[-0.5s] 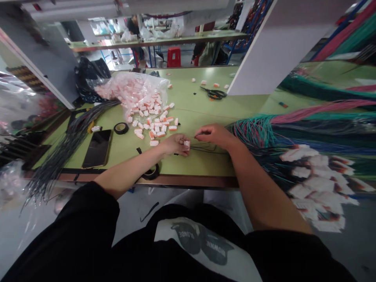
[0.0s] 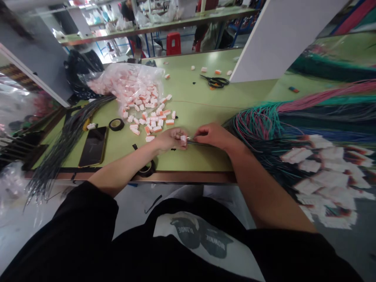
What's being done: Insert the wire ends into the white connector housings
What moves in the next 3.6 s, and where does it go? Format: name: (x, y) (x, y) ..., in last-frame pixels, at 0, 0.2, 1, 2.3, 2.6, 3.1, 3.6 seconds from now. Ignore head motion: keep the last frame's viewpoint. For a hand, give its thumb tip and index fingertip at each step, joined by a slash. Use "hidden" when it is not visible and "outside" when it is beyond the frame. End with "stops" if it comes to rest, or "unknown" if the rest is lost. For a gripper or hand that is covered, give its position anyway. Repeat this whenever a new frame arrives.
right hand: (194, 139)/(195, 141) (194, 138)/(195, 141) (190, 139)/(191, 142) (190, 138)/(191, 141) (188, 138)/(190, 141) (197, 138)/(195, 134) (198, 132)/(197, 133)

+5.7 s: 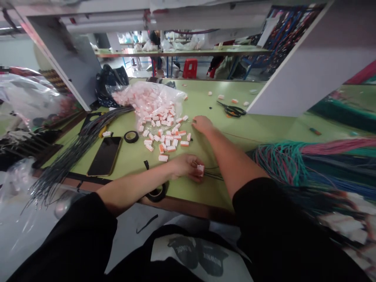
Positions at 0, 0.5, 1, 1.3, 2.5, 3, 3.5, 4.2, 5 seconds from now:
white connector housing with wires: (200, 169) (198, 166) (197, 165) (196, 166) (198, 167) (198, 165) (198, 161) (233, 141) (268, 151)
thin pink wire: (193, 123) (196, 122) (214, 167) (211, 167) (208, 167) (208, 163) hidden hidden hidden
left hand: (206, 176)/(202, 168) (203, 171)/(200, 164) (198, 168)/(201, 163) (199, 169)/(200, 164) (199, 170)/(205, 166) (201, 168)/(205, 163) (200, 166)/(204, 160) (207, 158)/(209, 147) (261, 166)/(252, 172)
right hand: (192, 123)/(189, 125) (195, 123)/(195, 126) (214, 164)/(214, 166) (210, 165)/(210, 167) (208, 166)/(205, 167) (203, 162)/(202, 158) (209, 168)/(210, 167) (232, 154)/(223, 160) (260, 150)/(254, 149)

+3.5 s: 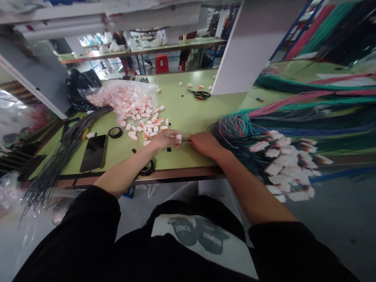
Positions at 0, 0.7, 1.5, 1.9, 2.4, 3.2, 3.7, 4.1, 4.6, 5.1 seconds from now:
white connector housing with wires: (179, 139) (200, 115) (223, 115) (219, 114) (214, 112) (209, 110) (204, 112) (207, 111) (206, 112) (207, 116)
black tape roll: (146, 168) (146, 168) (146, 168) (146, 168) (142, 163) (217, 128) (211, 135) (209, 144) (207, 144) (206, 146)
left hand: (180, 141)/(183, 136) (183, 132)/(183, 124) (221, 128)/(217, 134) unknown
right hand: (188, 142)/(190, 142) (201, 126)/(197, 132) (217, 116)/(215, 117) (213, 111)/(211, 106) (145, 162)/(147, 163) (219, 127)/(213, 128) (217, 138)/(211, 126) (215, 146)/(214, 139) (214, 145)/(215, 140) (211, 149)/(213, 148)

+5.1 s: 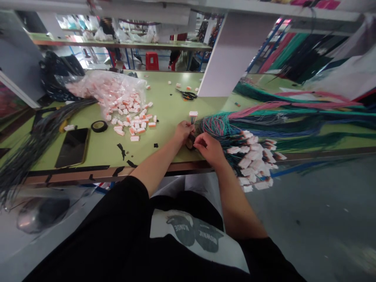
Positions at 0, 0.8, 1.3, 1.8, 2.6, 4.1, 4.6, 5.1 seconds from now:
white connector housing with wires: (193, 114) (194, 115) (194, 115) (194, 115) (193, 115) (199, 111) (201, 110) (204, 109)
black tape roll: (191, 142) (192, 142) (190, 143) (190, 143) (189, 142) (192, 131) stops
right hand: (195, 145)/(196, 143) (201, 142)/(200, 140) (195, 140)/(188, 139) (195, 141)/(192, 143) (196, 145)/(191, 140) (195, 119)/(191, 120) (200, 118)/(194, 111) (203, 124)/(201, 122)

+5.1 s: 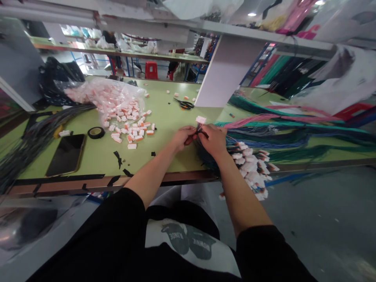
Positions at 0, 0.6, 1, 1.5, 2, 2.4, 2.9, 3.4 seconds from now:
white connector housing with wires: (201, 120) (199, 129) (212, 124) (200, 122) (187, 125) (190, 124) (189, 148) (174, 137)
black tape roll: (189, 139) (189, 126) (204, 142) (194, 133) (197, 137) (181, 184) (164, 173) (150, 163)
left hand: (195, 130)/(195, 133) (194, 134)/(192, 136) (201, 134)/(200, 133) (195, 131)/(196, 131) (191, 133)/(190, 136) (190, 135)/(189, 132) (175, 151)/(186, 144) (158, 138)/(164, 133)
right hand: (199, 134)/(197, 132) (196, 132)/(192, 129) (203, 126)/(206, 128) (196, 133)/(193, 129) (191, 146)/(189, 151) (178, 184)/(173, 183) (196, 210)/(183, 198) (152, 170)/(147, 159)

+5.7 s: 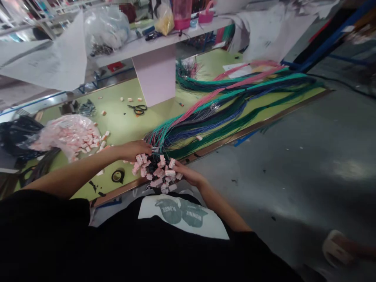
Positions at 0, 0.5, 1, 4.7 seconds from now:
bundle of coloured wires with connectors: (191, 127) (175, 129) (176, 129) (199, 117)
right hand: (170, 166)/(165, 159) (113, 152)/(124, 148) (169, 143)/(167, 140) (191, 129)/(187, 130)

